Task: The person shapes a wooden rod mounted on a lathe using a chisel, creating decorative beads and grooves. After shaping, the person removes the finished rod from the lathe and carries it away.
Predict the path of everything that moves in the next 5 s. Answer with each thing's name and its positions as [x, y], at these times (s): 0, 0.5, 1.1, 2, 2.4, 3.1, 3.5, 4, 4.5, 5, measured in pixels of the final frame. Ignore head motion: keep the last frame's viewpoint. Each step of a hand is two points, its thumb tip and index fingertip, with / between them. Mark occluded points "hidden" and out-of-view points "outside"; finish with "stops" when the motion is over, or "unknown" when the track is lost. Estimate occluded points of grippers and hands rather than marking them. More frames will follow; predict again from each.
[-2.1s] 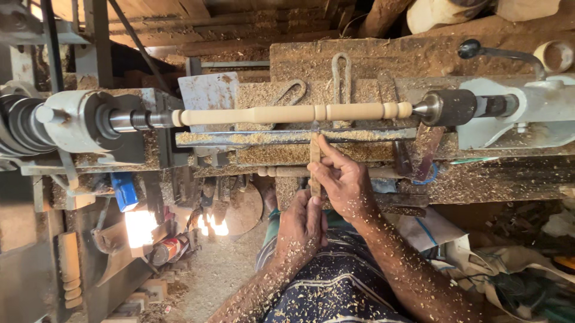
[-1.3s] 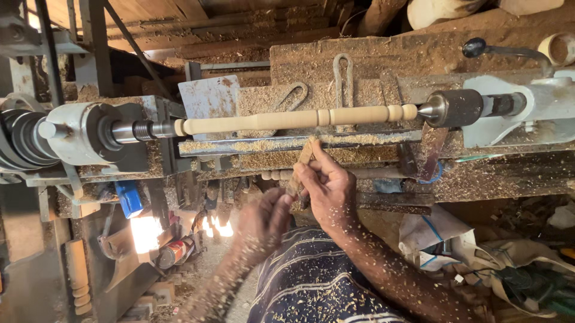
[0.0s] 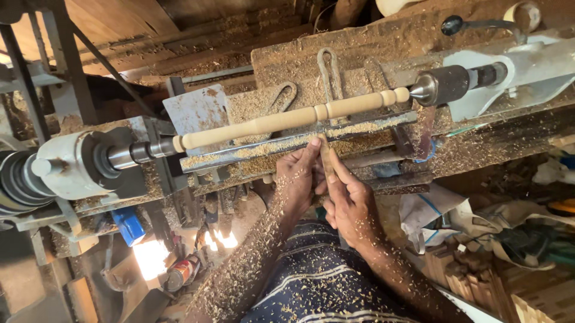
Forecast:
flat woodturning chisel: [333, 179] [335, 177] [366, 158] [339, 175] [358, 174] [348, 168] [348, 171] [314, 174] [296, 172] [361, 172]
left hand: [313, 140]/[324, 160] [314, 140]/[325, 158] [327, 139]/[339, 147] [315, 139]/[326, 157] [333, 146]/[342, 159] [362, 186]/[367, 189] [358, 185]/[364, 187] [319, 186]/[324, 193] [295, 190]/[299, 194] [332, 154]/[339, 158]
right hand: [329, 179]/[330, 151] [331, 177]/[332, 151] [362, 162]/[349, 141] [336, 177]/[335, 150] [358, 169]/[350, 151] [345, 153]/[340, 136] [342, 151]/[337, 133] [328, 151]/[324, 134] [323, 168]/[324, 136] [355, 170]/[351, 141]

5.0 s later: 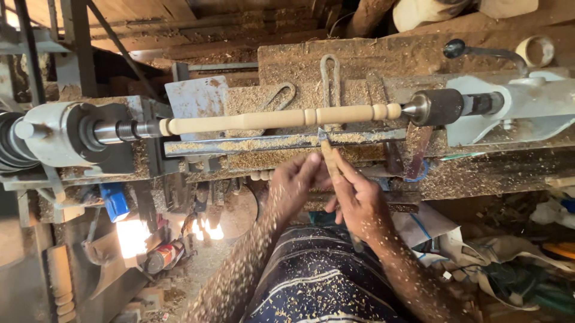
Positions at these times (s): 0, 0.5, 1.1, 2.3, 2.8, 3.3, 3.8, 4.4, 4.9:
flat woodturning chisel: [340, 182] [335, 181] [336, 179] [352, 197] [360, 200] [375, 205] hidden hidden hidden
reddish-brown sandpaper strip: [417, 151] [417, 151] [417, 151] [417, 151] [424, 135] [487, 132] [353, 109] [337, 101] [341, 94]
left hand: [316, 160]/[324, 165] [318, 146]/[326, 160] [318, 145]/[326, 162] [303, 198]/[310, 202] [326, 205]/[316, 196] [313, 157]/[316, 141] [349, 117]/[351, 112] [338, 109]/[338, 109] [336, 85]/[332, 81]
right hand: [335, 179]/[336, 150] [329, 173]/[330, 149] [331, 174]/[331, 149] [341, 179]/[333, 167] [409, 146]/[428, 138] [466, 192]/[468, 167] [353, 130]/[359, 114] [336, 120]/[341, 108] [341, 119]/[345, 119]

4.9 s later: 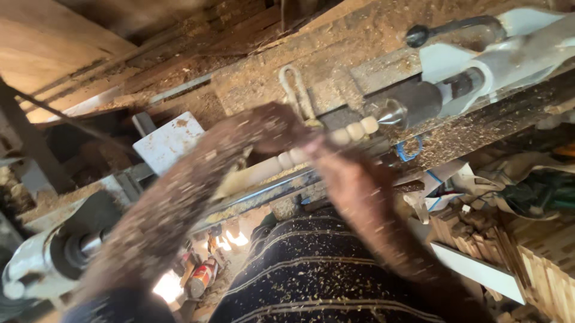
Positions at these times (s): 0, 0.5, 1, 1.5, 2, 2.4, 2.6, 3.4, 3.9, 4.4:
reddish-brown sandpaper strip: [307, 140] [323, 132] [316, 129] [357, 119] [364, 121] [342, 118] [336, 120] [352, 108] [367, 96] [337, 112]
left hand: [300, 124]/[294, 117] [337, 135]/[327, 133] [322, 144]/[312, 146] [364, 124]/[358, 125] [341, 106]/[356, 103] [318, 117]/[335, 114] [323, 126]/[344, 116] [353, 102]/[344, 98] [364, 101]/[362, 97] [338, 123]/[344, 118]
right hand: [316, 157]/[321, 151] [337, 149]/[335, 133] [327, 154]/[323, 139] [373, 135]/[373, 115] [383, 152]/[388, 128] [365, 148]/[364, 124] [368, 151]/[366, 133] [376, 128]/[391, 136] [379, 124]/[392, 113] [367, 152]/[362, 136]

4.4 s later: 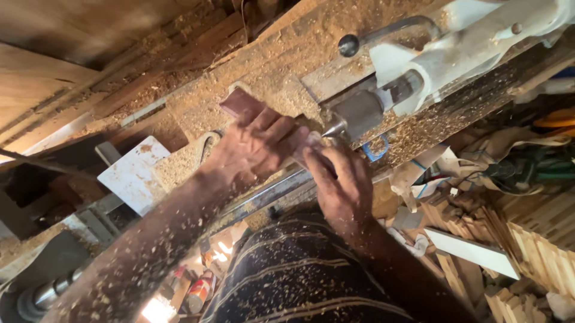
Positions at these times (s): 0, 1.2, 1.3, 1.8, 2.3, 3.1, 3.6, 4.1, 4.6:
reddish-brown sandpaper strip: [277, 131] [270, 136] [273, 136] [291, 117] [296, 122] [297, 121] [279, 144] [290, 115] [273, 135]
left hand: [291, 136]/[296, 131] [289, 148]/[296, 139] [296, 140]/[297, 132] [304, 109]/[304, 115] [295, 118]/[314, 118] [308, 124]/[317, 121] [294, 155]/[308, 145] [301, 118]/[307, 121] [276, 152]/[295, 141]
right hand: [320, 164]/[311, 150] [316, 156]/[316, 147] [321, 150]/[327, 144] [315, 131]/[333, 132] [333, 146]/[335, 131] [336, 155]/[338, 134] [332, 168]/[333, 148] [330, 152]/[333, 133] [316, 167]/[316, 145]

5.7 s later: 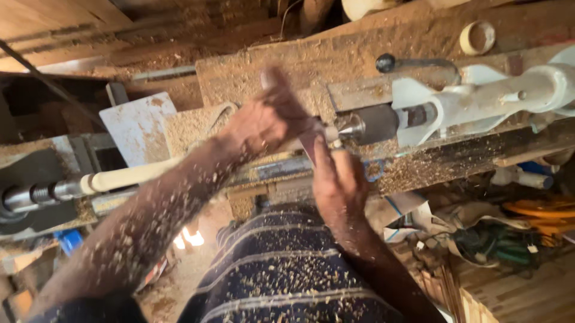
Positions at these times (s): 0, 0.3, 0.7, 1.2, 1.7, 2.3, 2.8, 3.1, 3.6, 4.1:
reddish-brown sandpaper strip: [295, 121] [284, 123] [301, 113] [273, 137] [281, 129] [286, 121] [289, 130] [291, 137] [294, 131] [286, 130]
left hand: [305, 122]/[305, 127] [297, 135]/[299, 130] [310, 116]/[301, 114] [273, 144]/[273, 131] [287, 136]/[293, 105] [292, 128]/[296, 99] [297, 139]/[302, 115] [299, 140]/[302, 118] [309, 126]/[307, 106] [303, 122]/[298, 105]
right hand: [321, 161]/[320, 143] [311, 167]/[317, 157] [321, 142]/[335, 148] [297, 159]/[306, 139] [305, 160]/[308, 139] [307, 148]/[306, 130] [307, 156]/[306, 144] [305, 167]/[304, 146] [312, 159]/[311, 143] [302, 158]/[302, 135]

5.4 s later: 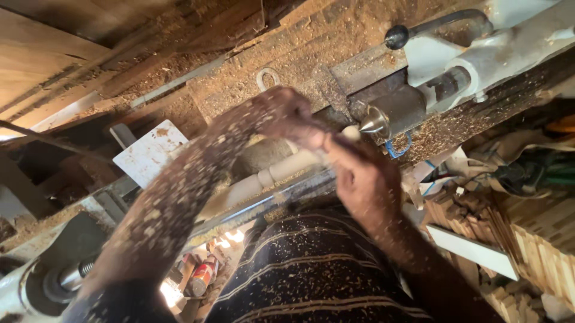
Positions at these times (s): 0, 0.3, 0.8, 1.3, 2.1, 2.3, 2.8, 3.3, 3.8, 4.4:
reddish-brown sandpaper strip: [304, 133] [320, 124] [287, 158] [283, 161] [308, 131] [294, 155] [292, 130] [282, 139] [309, 130] [331, 101]
left hand: [364, 108]/[352, 74] [339, 128]/[316, 106] [292, 165]/[290, 151] [285, 163]/[273, 158] [323, 128]/[335, 128] [321, 155]/[328, 150] [282, 157]/[292, 150] [283, 157]/[292, 144] [325, 125]/[313, 130] [340, 93]/[335, 99]
right hand: [340, 159]/[332, 134] [359, 153]/[382, 125] [311, 180]/[304, 168] [305, 178]/[295, 169] [359, 161]/[363, 146] [354, 177]/[360, 160] [340, 174]/[332, 157] [332, 171]/[322, 159] [341, 162]/[354, 165] [355, 140]/[367, 138]

